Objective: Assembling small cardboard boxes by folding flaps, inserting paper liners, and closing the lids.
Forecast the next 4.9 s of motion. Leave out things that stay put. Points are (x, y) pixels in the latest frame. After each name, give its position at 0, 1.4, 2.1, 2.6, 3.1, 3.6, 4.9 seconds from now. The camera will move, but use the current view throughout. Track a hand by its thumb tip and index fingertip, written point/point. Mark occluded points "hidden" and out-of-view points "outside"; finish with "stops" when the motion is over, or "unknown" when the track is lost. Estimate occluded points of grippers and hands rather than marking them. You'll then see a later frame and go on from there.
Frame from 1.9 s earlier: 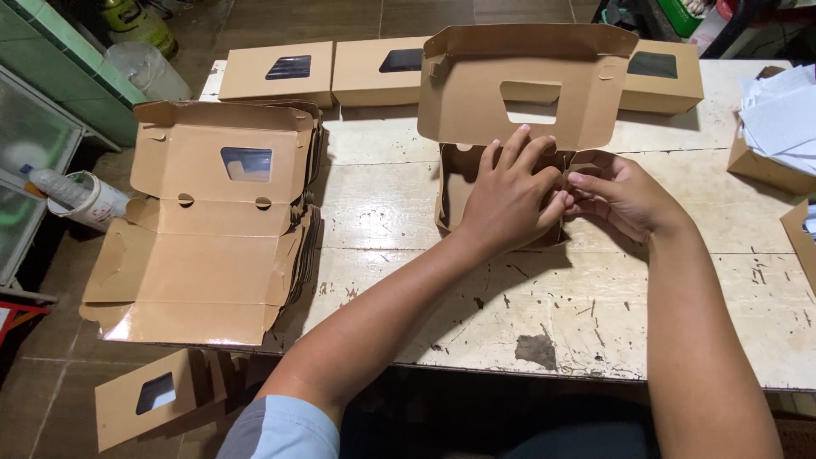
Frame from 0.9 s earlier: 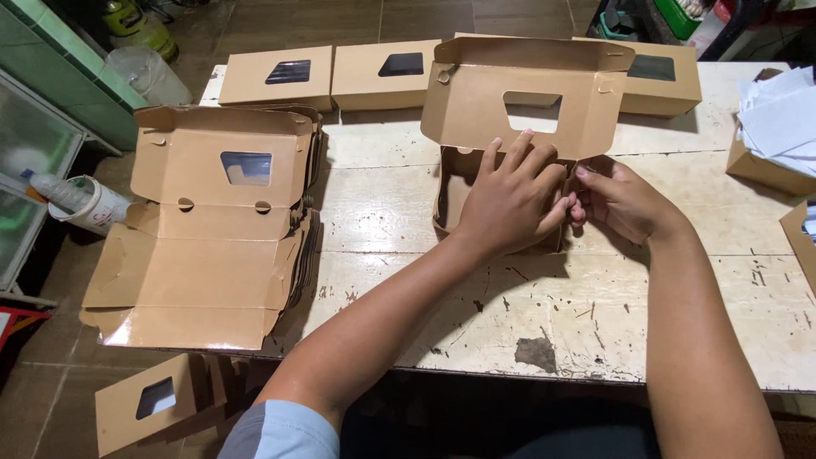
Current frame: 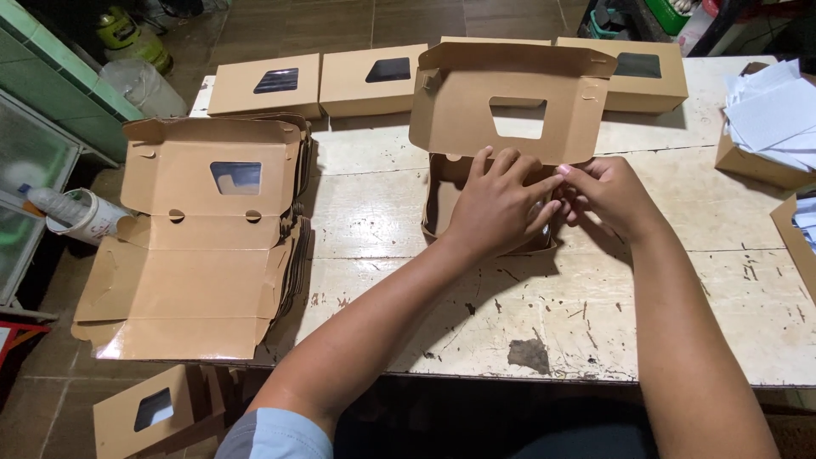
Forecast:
brown cardboard box with window lid: (500, 153) (508, 160) (503, 160) (461, 167) (467, 156) stops
left hand: (555, 202)/(555, 180) (569, 241)/(585, 183) (583, 209)/(571, 166) (554, 174)/(522, 170) (535, 170)/(538, 163) (539, 167)/(540, 170) (542, 165)/(540, 172)
right hand: (557, 173)/(554, 189) (600, 131)/(589, 150) (602, 147)/(601, 140) (538, 167)/(548, 172) (556, 158)/(561, 158) (549, 161)/(557, 164) (548, 165)/(552, 164)

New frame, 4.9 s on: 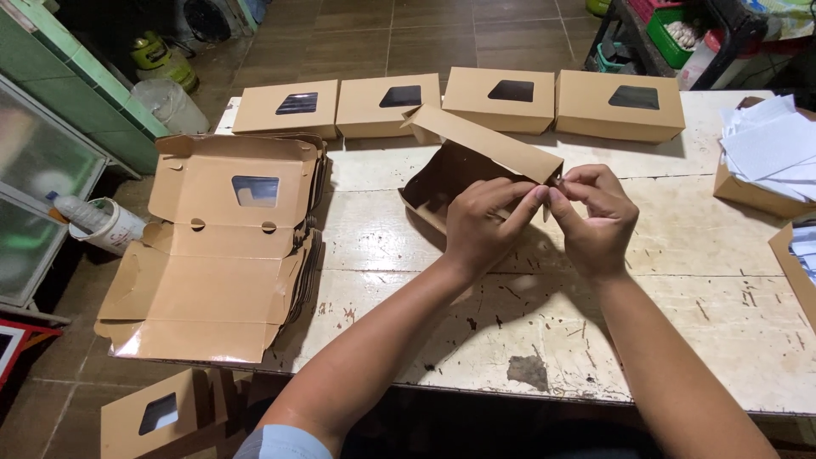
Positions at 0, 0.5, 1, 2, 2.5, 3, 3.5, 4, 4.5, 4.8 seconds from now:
brown cardboard box with window lid: (474, 173) (471, 173) (472, 190) (466, 210) (465, 210) (474, 197) (563, 201) (565, 192) (579, 189) (585, 191)
left hand: (542, 187)/(541, 194) (533, 181)/(530, 178) (533, 194)/(536, 200) (537, 212)/(526, 231) (530, 218)/(521, 237) (540, 203)/(550, 189) (495, 176)/(471, 144) (499, 173)/(496, 177) (508, 194)/(517, 182) (518, 190)/(524, 184)
right hand: (549, 188)/(553, 187) (553, 186)/(549, 178) (550, 194)/(551, 178) (552, 183)/(554, 184) (560, 190)/(553, 189) (548, 191)/(572, 175) (661, 149)/(672, 128) (525, 223)/(536, 215) (543, 194)/(555, 195) (538, 192)/(546, 203)

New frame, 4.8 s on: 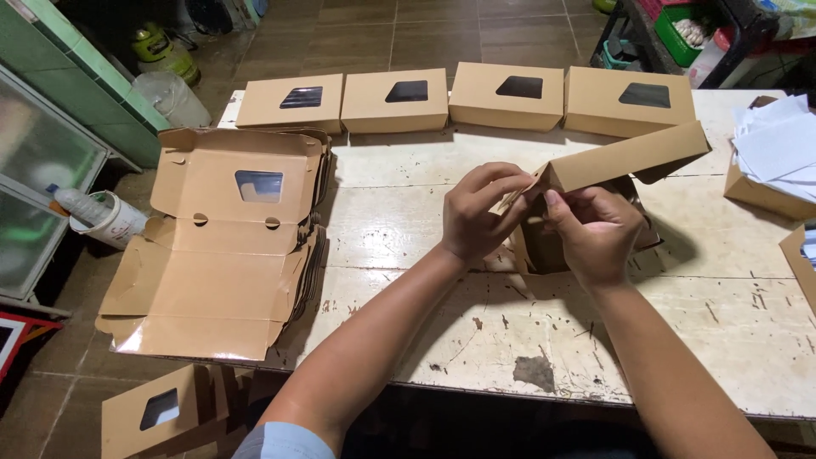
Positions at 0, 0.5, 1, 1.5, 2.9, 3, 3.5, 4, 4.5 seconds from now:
brown cardboard box with window lid: (597, 191) (598, 195) (599, 197) (602, 198) (567, 172) (549, 167) (547, 163) (541, 183) (528, 194)
left hand: (527, 189)/(534, 183) (531, 185)/(533, 179) (533, 188)/(534, 178) (538, 197)/(546, 186) (514, 191)/(490, 123) (499, 171)/(465, 115) (485, 171)/(456, 116) (483, 154)/(493, 146) (471, 172)/(480, 152)
right hand: (548, 192)/(555, 203) (542, 191)/(547, 205) (545, 187)/(547, 202) (548, 191)/(553, 200) (518, 220)/(528, 198) (494, 252)/(505, 212) (504, 240)/(491, 210) (480, 241)/(497, 223) (689, 125)/(691, 118)

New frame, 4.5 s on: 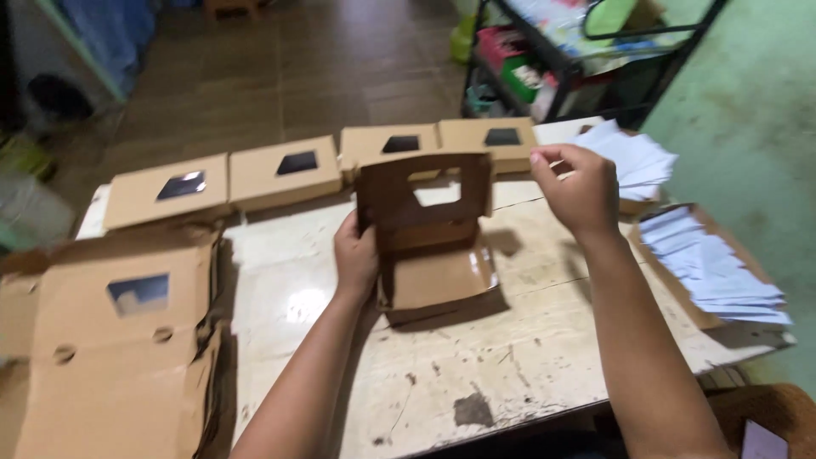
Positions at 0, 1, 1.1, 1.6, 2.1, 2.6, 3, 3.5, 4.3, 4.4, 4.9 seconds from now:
brown cardboard box with window lid: (430, 236) (418, 234) (418, 237) (401, 224) (411, 229) (396, 238) (393, 233) (396, 238) (419, 229) (421, 229) (418, 238)
white paper liner sheet: hidden (600, 128) (561, 130) (392, 274) (397, 274) (411, 278) (411, 278) (411, 278) (411, 278) (411, 278) (424, 274)
small folded white paper: hidden hidden hidden hidden hidden hidden hidden (707, 228) (415, 283) (412, 291) (416, 293)
left hand: (374, 226)/(378, 207) (366, 231)/(369, 212) (358, 231)/(366, 213) (335, 207)/(344, 204) (345, 209)/(355, 203) (338, 228)/(342, 212) (341, 220)/(347, 217) (342, 222)/(346, 217) (353, 218)/(361, 205) (355, 219)/(363, 205) (345, 209)/(335, 178)
right hand: (536, 158)/(535, 152) (601, 141)/(595, 144) (572, 152)/(573, 145) (446, 278)/(426, 285) (416, 316)/(396, 306) (501, 217)/(505, 219) (698, 222)/(710, 236) (701, 221)/(707, 229) (400, 280)/(410, 272) (423, 238)/(431, 240) (471, 200)/(476, 204)

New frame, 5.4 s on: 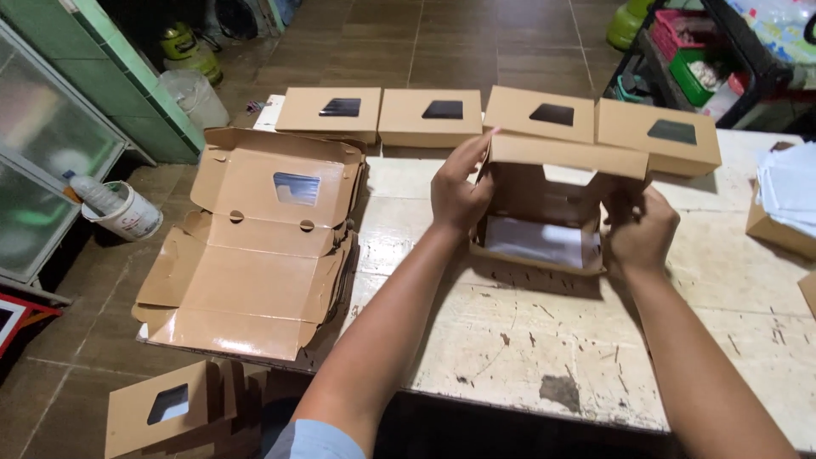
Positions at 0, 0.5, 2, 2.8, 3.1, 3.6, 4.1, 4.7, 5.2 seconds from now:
brown cardboard box with window lid: (548, 207) (546, 206) (520, 212) (533, 207) (540, 205) (540, 209) (555, 215) (563, 213) (567, 211)
white paper liner sheet: (534, 238) (531, 231) (514, 225) (516, 236) (532, 233) hidden hidden hidden hidden
small folded white paper: (528, 250) (530, 242) (512, 239) hidden hidden hidden hidden hidden hidden
left hand: (495, 161)/(497, 130) (484, 198)/(486, 167) (460, 186)/(470, 159) (458, 220)/(488, 193) (501, 241)/(497, 191) (485, 247)/(499, 201) (501, 251)/(512, 193) (491, 238)/(492, 235) (496, 239)/(496, 235)
right hand: (612, 188)/(615, 205) (602, 213)/(601, 215) (578, 214)/(575, 189) (579, 246)/(577, 184) (588, 247)/(583, 178) (613, 244)/(586, 191) (548, 258)/(537, 200) (544, 256)/(540, 205) (536, 247)/(535, 203)

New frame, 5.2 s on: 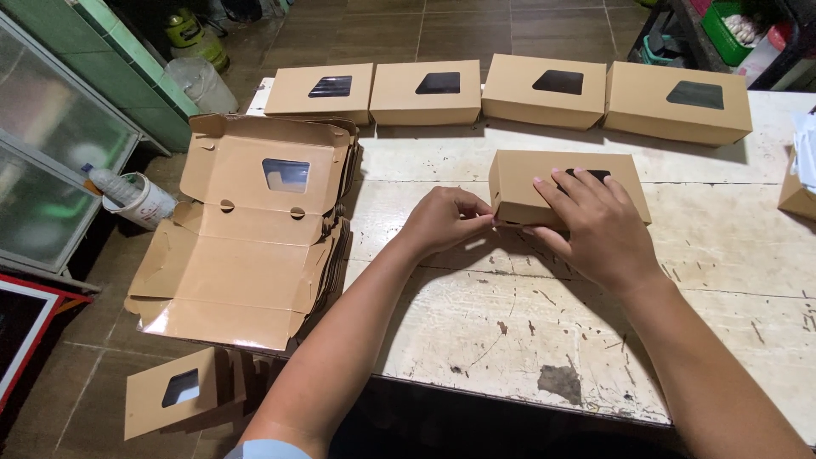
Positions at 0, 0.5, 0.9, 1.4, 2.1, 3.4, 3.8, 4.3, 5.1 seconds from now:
brown cardboard box with window lid: (567, 190) (560, 191) (536, 206) (528, 208) (524, 232) (688, 80) hidden hidden hidden
flat cardboard box blank with window: (250, 227) (250, 227) (250, 227) (250, 227) (250, 227) (250, 227) (250, 227) (250, 227) (231, 219)
left hand: (493, 222)/(493, 218) (477, 208)/(479, 224) (486, 192)/(477, 152) (473, 197)/(484, 163) (470, 188)/(484, 171) (486, 205)/(490, 191) (478, 220)/(487, 189) (247, 373)/(263, 316) (156, 329)/(168, 301)
right hand: (536, 230)/(534, 183) (522, 233)/(526, 187) (568, 194)/(591, 155) (568, 190)/(576, 168) (535, 291)/(529, 198) (541, 234)/(542, 210) (536, 235)/(538, 212) (539, 222)/(539, 204) (534, 230)/(539, 210)

